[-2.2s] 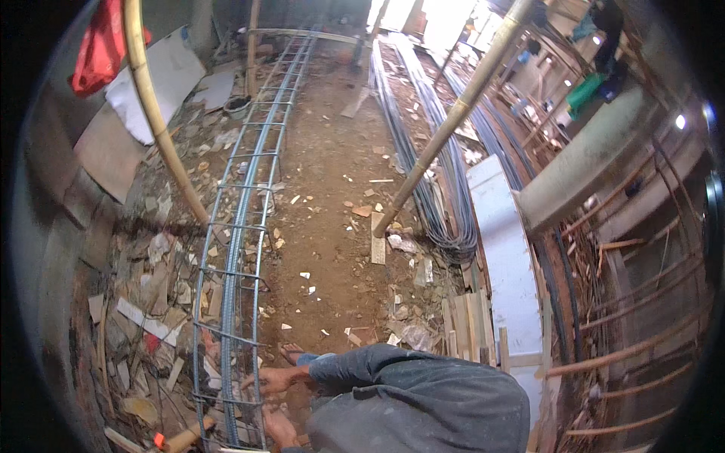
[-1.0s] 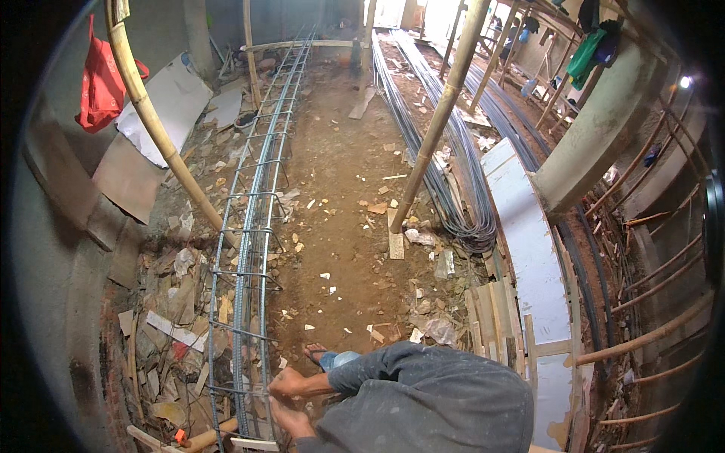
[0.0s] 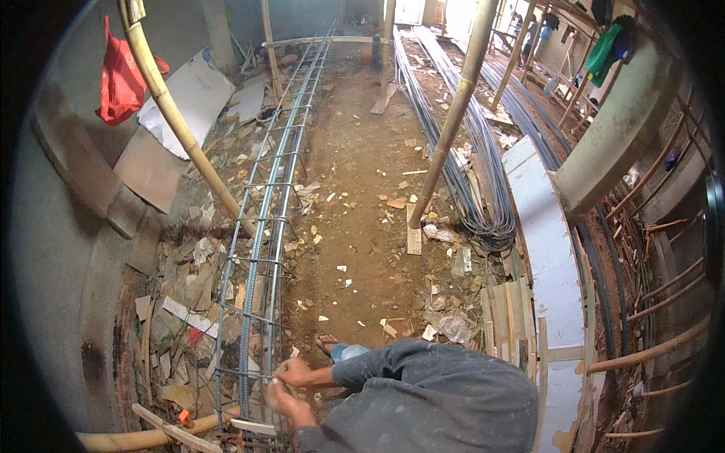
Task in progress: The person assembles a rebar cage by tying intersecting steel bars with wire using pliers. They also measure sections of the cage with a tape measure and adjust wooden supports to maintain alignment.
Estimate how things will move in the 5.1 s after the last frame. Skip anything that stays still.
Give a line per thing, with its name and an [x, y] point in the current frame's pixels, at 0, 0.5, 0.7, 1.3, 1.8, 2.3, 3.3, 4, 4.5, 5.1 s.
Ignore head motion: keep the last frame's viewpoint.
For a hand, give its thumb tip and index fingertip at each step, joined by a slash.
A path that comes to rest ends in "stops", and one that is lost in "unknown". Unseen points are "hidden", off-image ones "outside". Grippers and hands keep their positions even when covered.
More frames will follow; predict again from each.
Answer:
long-handled steel pliers: hidden hidden hidden hidden [247, 441] [247, 441] [247, 441] [247, 441] [252, 440] [236, 411]
thin tie wire: [270, 378] [272, 379] [277, 379] [275, 375] [295, 391] [296, 372] [308, 379] hidden hidden hidden
left hand: [273, 380]/[274, 377] [276, 381]/[271, 380] [276, 380]/[272, 379] [275, 370]/[263, 367] [308, 397]/[307, 394] [260, 373]/[271, 367] [282, 356]/[297, 350] [273, 358]/[288, 350] [270, 358]/[285, 349] [275, 361]/[292, 355]
right hand: [275, 374]/[281, 376] [279, 375]/[285, 380] [281, 375]/[288, 379] [279, 379]/[279, 377] [285, 379]/[295, 374] [290, 371]/[300, 370] [291, 378]/[300, 378] [264, 423]/[249, 417] [265, 443]/[230, 432] [217, 400]/[214, 406]

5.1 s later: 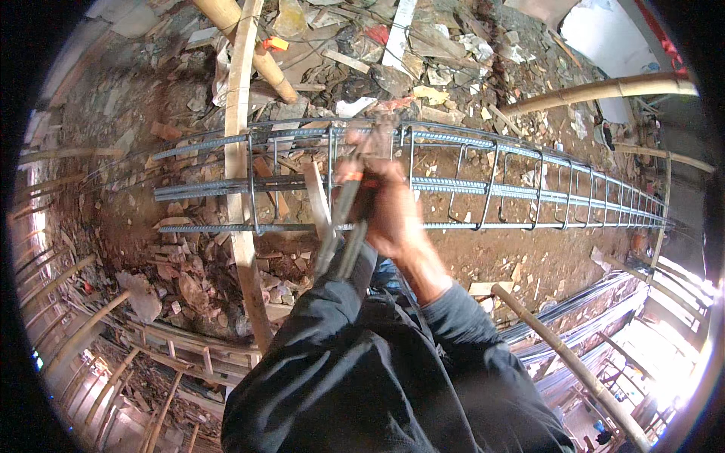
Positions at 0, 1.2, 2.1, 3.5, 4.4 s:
long-handled steel pliers: [355, 193] [426, 264] [427, 261] [417, 266] [417, 255]
right hand: [370, 158]/[348, 140] [428, 279]/[427, 260] [424, 274]/[429, 254] [410, 284]/[411, 253] [400, 240]/[406, 245]

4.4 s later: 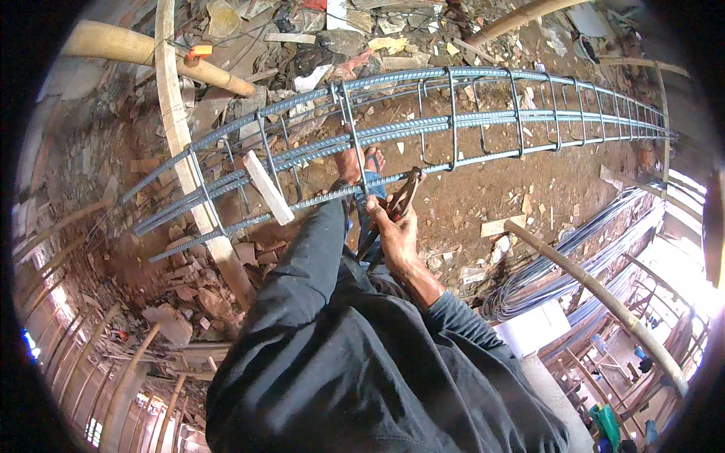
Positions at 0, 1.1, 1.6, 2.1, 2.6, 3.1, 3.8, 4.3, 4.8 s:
long-handled steel pliers: [393, 213] [400, 215] [403, 234] [404, 228] [408, 221] [410, 228] [413, 230] [418, 217] [421, 218]
thin tie wire: [366, 195] [369, 193] [374, 194] [379, 193] [383, 191] [394, 191] [391, 192] [387, 192] [385, 195]
left hand: [346, 128]/[366, 148] [347, 129]/[372, 148] [349, 127]/[368, 141] [356, 127]/[367, 135] [359, 127]/[368, 132] [370, 135]/[371, 135] [358, 134]/[365, 132] [354, 132]/[366, 135] [350, 133]/[368, 142]
right hand: [369, 202]/[379, 206] [398, 205]/[390, 200] [404, 260]/[399, 226] [409, 255]/[395, 216] [413, 246]/[411, 233] [406, 239]/[407, 233] [411, 268]/[411, 245] [435, 231]/[430, 203] [430, 223]/[428, 210]

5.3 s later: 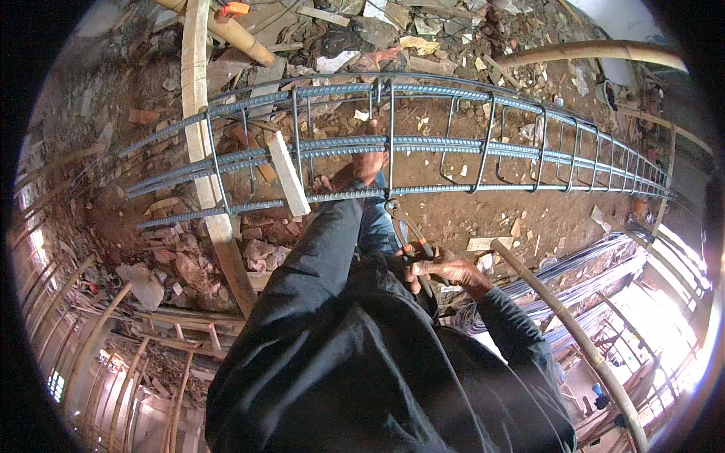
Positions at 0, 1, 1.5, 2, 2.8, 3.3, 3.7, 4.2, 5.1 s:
long-handled steel pliers: [412, 247] [405, 237] [415, 234] [397, 237] [378, 210] [373, 219] [378, 228] [390, 238] [387, 233]
thin tie wire: [389, 197] [377, 197] [373, 194] [370, 197] hidden hidden [345, 181] [349, 191] [355, 195]
left hand: [371, 124]/[386, 143] [367, 124]/[389, 145] [366, 124]/[386, 146] [368, 127]/[391, 139] [403, 119]/[409, 126] [368, 117]/[362, 111] [355, 120]/[354, 120] [358, 120]/[358, 127] [361, 121]/[361, 133]
right hand: [411, 268]/[401, 253] [404, 249]/[406, 227] [414, 251]/[414, 238] [395, 248]/[395, 244] [382, 225]/[383, 217] [372, 238]/[377, 227] [378, 240]/[382, 231] [388, 251]/[376, 258] [391, 260]/[398, 238]

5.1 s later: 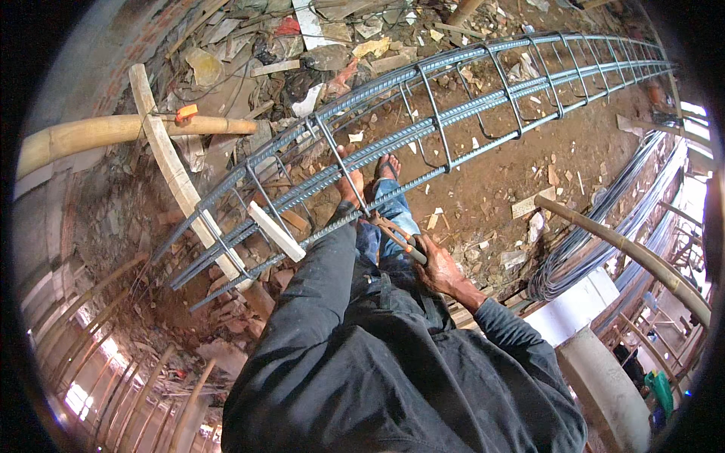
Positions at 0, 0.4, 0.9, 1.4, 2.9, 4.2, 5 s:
long-handled steel pliers: [404, 241] [405, 240] [403, 249] [403, 252] [402, 257] [381, 245] [392, 248]
thin tie wire: [369, 215] [367, 218] [360, 225] [356, 226] [357, 227] hidden hidden
left hand: [341, 149]/[351, 158] [338, 150]/[351, 163] [346, 161]/[333, 149] [345, 164]/[334, 152] [346, 160]/[336, 150] [357, 152]/[352, 152] [363, 153]/[358, 153]
right hand: [418, 265]/[416, 242] [418, 256]/[410, 237] [408, 266]/[409, 263] [413, 271]/[416, 281] [411, 275]/[403, 283] [386, 265]/[373, 266] [389, 264]/[382, 250]

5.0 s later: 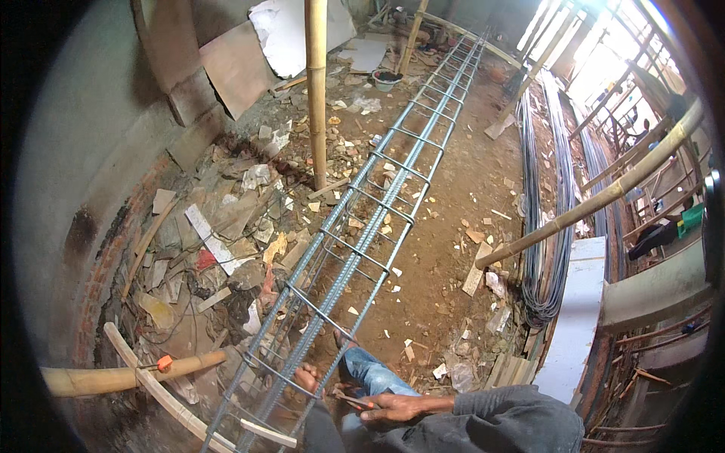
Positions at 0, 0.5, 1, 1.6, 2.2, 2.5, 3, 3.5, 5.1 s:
long-handled steel pliers: [362, 404] [339, 391] [316, 382] [292, 384] [299, 310] [301, 307] [303, 320] [308, 333] [308, 333]
left hand: [309, 346]/[307, 347] [314, 341]/[313, 343] [331, 360]/[331, 363] [332, 345]/[335, 349] [354, 388]/[354, 384] [332, 422]/[334, 412] [261, 443]/[257, 441] [226, 439]/[226, 436] [252, 353]/[248, 348]
right hand: [362, 417]/[357, 410] [339, 402]/[347, 401] [337, 399]/[319, 380] [312, 397]/[306, 387] [311, 322]/[295, 298] [311, 321]/[296, 296] [311, 331]/[303, 306] [352, 334]/[351, 327] [368, 286]/[365, 302]

